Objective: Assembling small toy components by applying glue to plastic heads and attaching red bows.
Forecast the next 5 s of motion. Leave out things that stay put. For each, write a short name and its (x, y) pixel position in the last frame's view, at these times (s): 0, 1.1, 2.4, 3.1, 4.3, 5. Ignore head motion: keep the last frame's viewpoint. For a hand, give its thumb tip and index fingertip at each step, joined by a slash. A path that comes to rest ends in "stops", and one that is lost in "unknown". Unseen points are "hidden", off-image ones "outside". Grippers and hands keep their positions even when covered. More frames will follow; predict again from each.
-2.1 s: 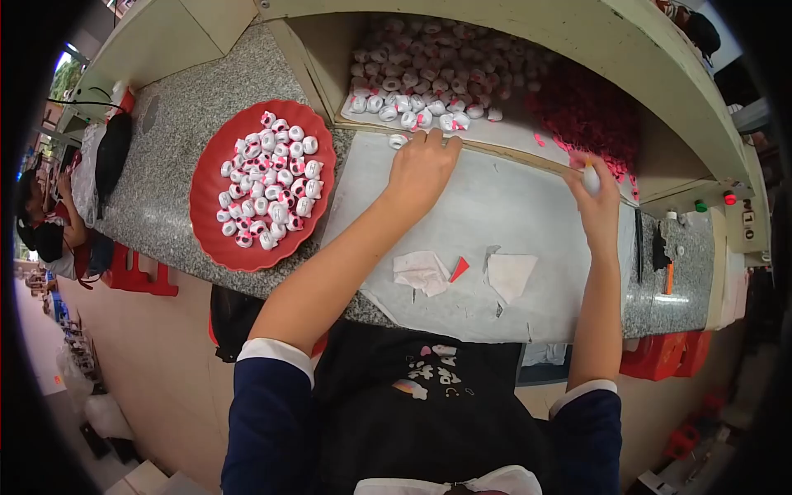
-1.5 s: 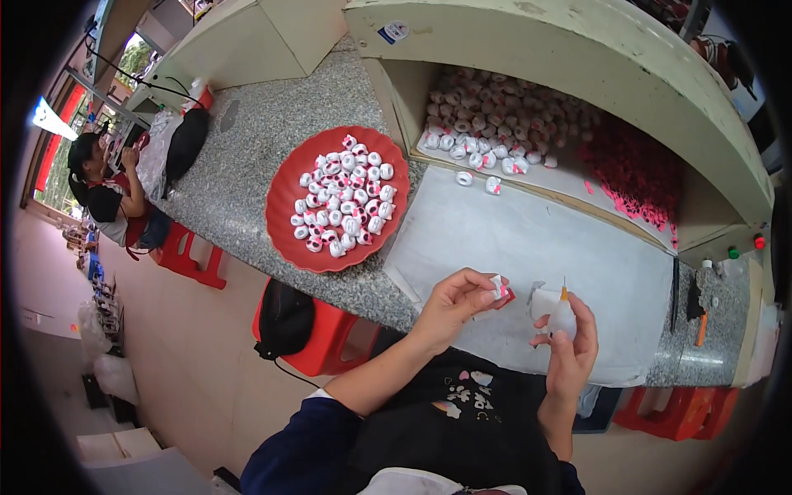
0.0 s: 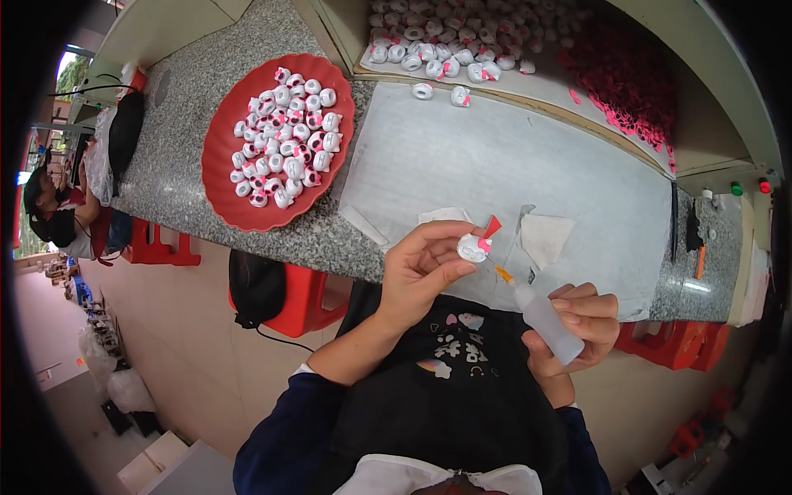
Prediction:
glue bottle with orange nozzle: (549, 324) (542, 326) (586, 114) (537, 248) (532, 269) (537, 267)
white toy cat head: (473, 247) (478, 254) (420, 203) (471, 235) (485, 259) (491, 259)
small pink toy glasses: hidden hidden (571, 96) (479, 256) (485, 270) hidden
left hand: (472, 269)/(466, 227) (475, 273)/(479, 239) (423, 224)/(410, 186) (464, 251)/(464, 220) (472, 275)/(484, 243) (482, 278)/(491, 247)
right hand: (513, 343)/(566, 318) (506, 342)/(561, 318) (587, 114)/(588, 97) (490, 257)/(501, 251) (488, 271)/(493, 243) (498, 268)/(503, 245)

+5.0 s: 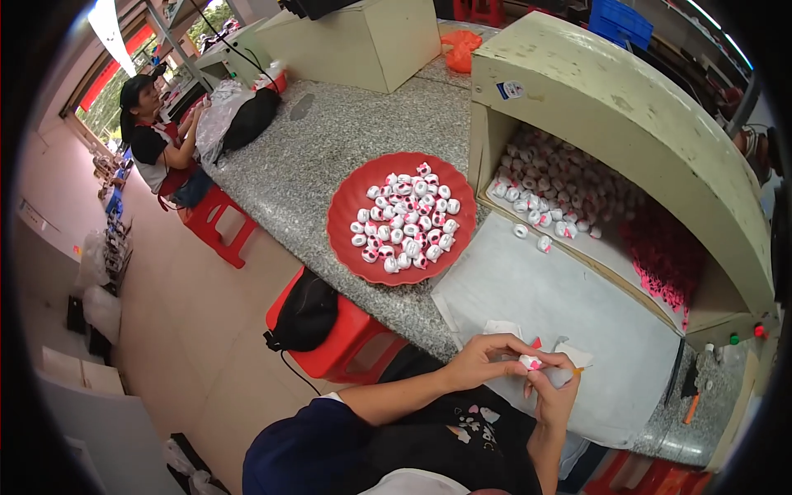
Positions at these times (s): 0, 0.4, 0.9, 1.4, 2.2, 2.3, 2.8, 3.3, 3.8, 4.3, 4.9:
glue bottle with orange nozzle: (559, 376) (555, 375) (543, 369) (573, 378) (576, 377) (577, 382) (590, 394) (593, 396) (594, 400) (612, 326) (618, 245)
red scalloped bowl of toy heads: (401, 218) (401, 218) (401, 218) (399, 216) (458, 103) (458, 102) (452, 96) hidden hidden hidden hidden
white toy cat head: (530, 363) (526, 365) (468, 309) hidden hidden hidden hidden hidden hidden hidden hidden
pile of white toy heads: (557, 186) (557, 186) (557, 186) (557, 186) (557, 186) (557, 186) (557, 186) (531, 183) (553, 213) (551, 214) (562, 230)
left hand: (520, 373)/(533, 354) (519, 375)/(533, 358) (465, 314)/(470, 297) (339, 242)/(327, 225) (438, 120)/(432, 115) (446, 123)/(434, 115) (529, 249)/(539, 233) (626, 218)/(632, 197) (607, 186)/(599, 184) (563, 161)/(563, 142) (551, 228)/(559, 197)
right hand: (532, 371)/(540, 356) (528, 373)/(535, 360) (515, 359)/(523, 339) (553, 368)/(557, 356) (552, 367)/(560, 356) (554, 371)/(562, 360) (569, 384)/(575, 371) (575, 387)/(580, 375) (575, 390)/(580, 379) (617, 220)/(625, 204) (611, 238)/(610, 223)

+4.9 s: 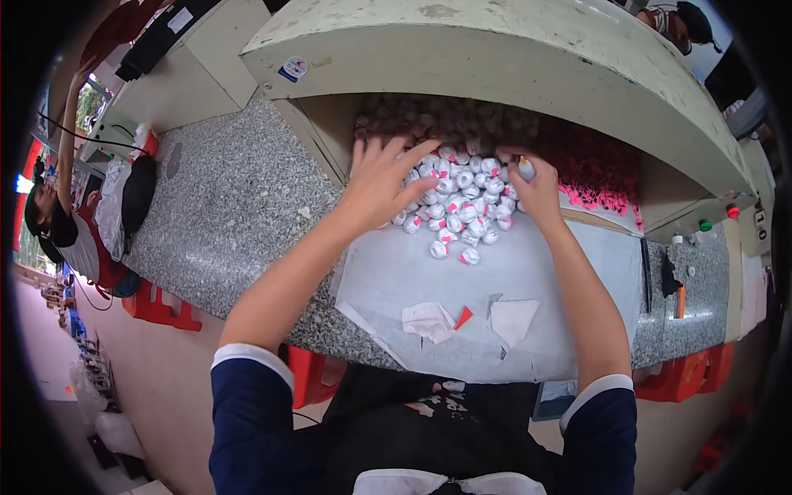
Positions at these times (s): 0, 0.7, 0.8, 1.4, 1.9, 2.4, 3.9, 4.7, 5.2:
glue bottle with orange nozzle: (526, 170) (559, 223) (539, 228) (629, 212) (615, 186) (607, 250) (640, 182) (566, 331) (556, 349)
white toy cat head: hidden hidden hidden hidden hidden hidden hidden (532, 230) (438, 331)
pile of white toy heads: (452, 179) (457, 181) (457, 182) (441, 163) stops
pile of pink toy glasses: (596, 171) (596, 171) (596, 171) (596, 171) (578, 180) (592, 188) (588, 184) (580, 171) (580, 171)
left hand: (433, 185)/(432, 147) (455, 218)/(440, 174) (458, 220)/(449, 176) (536, 191)/(534, 182) (588, 127)/(582, 114) (573, 164)/(571, 136) (601, 164)/(612, 159) (533, 239)/(539, 230) (434, 344)/(438, 322)
right hand: (515, 165)/(508, 149) (545, 218)/(545, 196) (523, 226)/(522, 203) (617, 206)/(617, 193) (609, 186)/(612, 165) (600, 243)/(599, 231) (626, 178)/(631, 183) (555, 340)/(571, 313) (557, 362)/(567, 331)

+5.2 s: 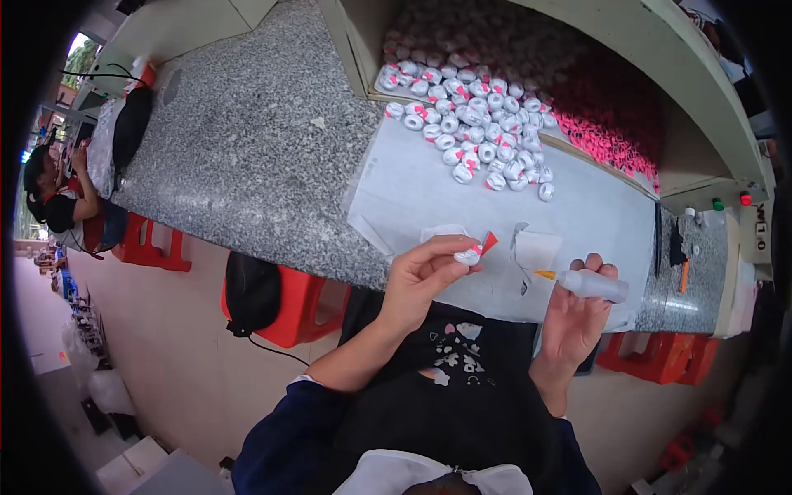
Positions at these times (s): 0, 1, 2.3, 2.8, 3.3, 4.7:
glue bottle with orange nozzle: (593, 285) (540, 330) (537, 328) (540, 323) (607, 181) (535, 274)
white toy cat head: (468, 255) (478, 260) (479, 263) (484, 261) (450, 230) (472, 256)
left hand: (462, 270)/(469, 246) (474, 283)/(479, 246) (473, 286)/(482, 251) (475, 284)/(486, 253) (434, 252)/(432, 214) (464, 274)/(470, 245)
right hand: (595, 297)/(601, 269) (513, 351)/(557, 324) (509, 347)/(555, 324) (513, 337)/(555, 319) (588, 185)/(595, 170) (491, 281)/(501, 272)

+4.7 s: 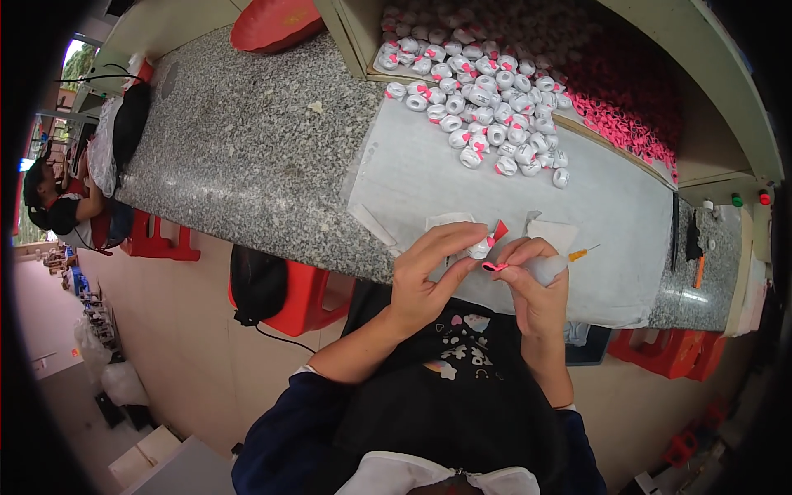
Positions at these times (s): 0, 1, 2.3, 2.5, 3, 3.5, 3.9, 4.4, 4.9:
glue bottle with orange nozzle: (548, 266) (532, 278) (538, 268) (549, 272) (568, 279) (597, 293) (589, 285) (557, 326) (550, 331)
red scalloped bowl with gold mark: (277, 22) (277, 22) (277, 22) (277, 15) (271, 109) (274, 123) stops
white toy cat head: (479, 247) (489, 272) (384, 129) (271, 23) (265, 70) (263, 133) stops
white toy cat head: (561, 178) (561, 178) (561, 178) (561, 178) (561, 178) (527, 208) (495, 235) (481, 250) (484, 257)
small pink toy glasses: (494, 266) (490, 282) hidden hidden hidden hidden hidden hidden hidden
left hand: (471, 263)/(478, 233) (475, 284)/(485, 262) (387, 140)/(385, 123) (275, 19)/(267, 16) (279, 163)/(276, 150) (545, 187)/(563, 190) (494, 252)/(498, 225) (482, 272)/(480, 231) (485, 278)/(483, 236)
right hand: (500, 273)/(511, 262) (487, 291)/(500, 261) (498, 268)/(507, 228) (513, 269)/(522, 236) (536, 277)/(543, 249) (580, 306)/(609, 259) (580, 295)/(592, 264) (517, 340)/(573, 320) (515, 350)/(566, 324)

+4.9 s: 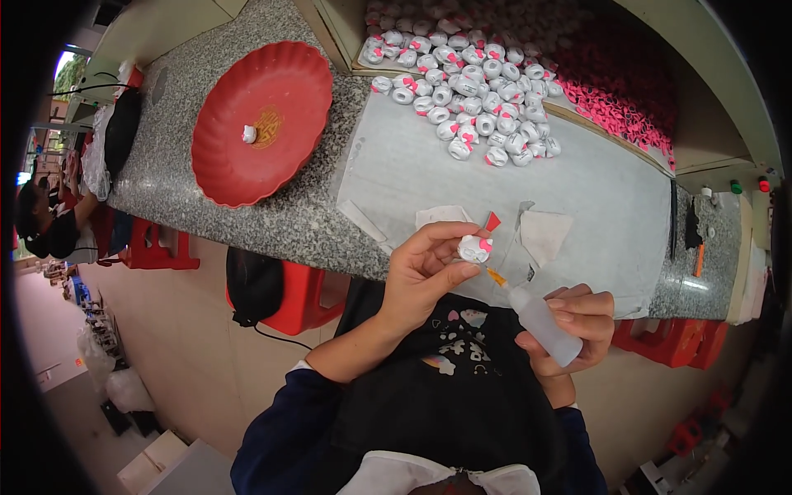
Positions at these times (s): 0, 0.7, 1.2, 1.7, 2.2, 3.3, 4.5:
glue bottle with orange nozzle: (544, 324) (544, 326) (536, 325) (605, 196) (608, 147) (541, 270) (531, 274)
white toy cat head: (474, 249) (475, 250) (476, 249) (423, 206) (451, 226) (482, 253) (489, 266)
small pink toy glasses: hidden hidden hidden hidden hidden (485, 263) (493, 279)
left hand: (476, 271)/(472, 227) (475, 272)/(474, 230) (473, 273)/(479, 238) (431, 228)/(420, 187) (450, 247)/(448, 209) (478, 270)/(488, 242) (477, 280)/(488, 250)
right hand: (508, 345)/(560, 317) (505, 343)/(558, 320) (499, 342)/(550, 319) (591, 196)/(599, 183) (596, 141)/(602, 135) (493, 267)/(509, 260) (488, 286)/(500, 253)

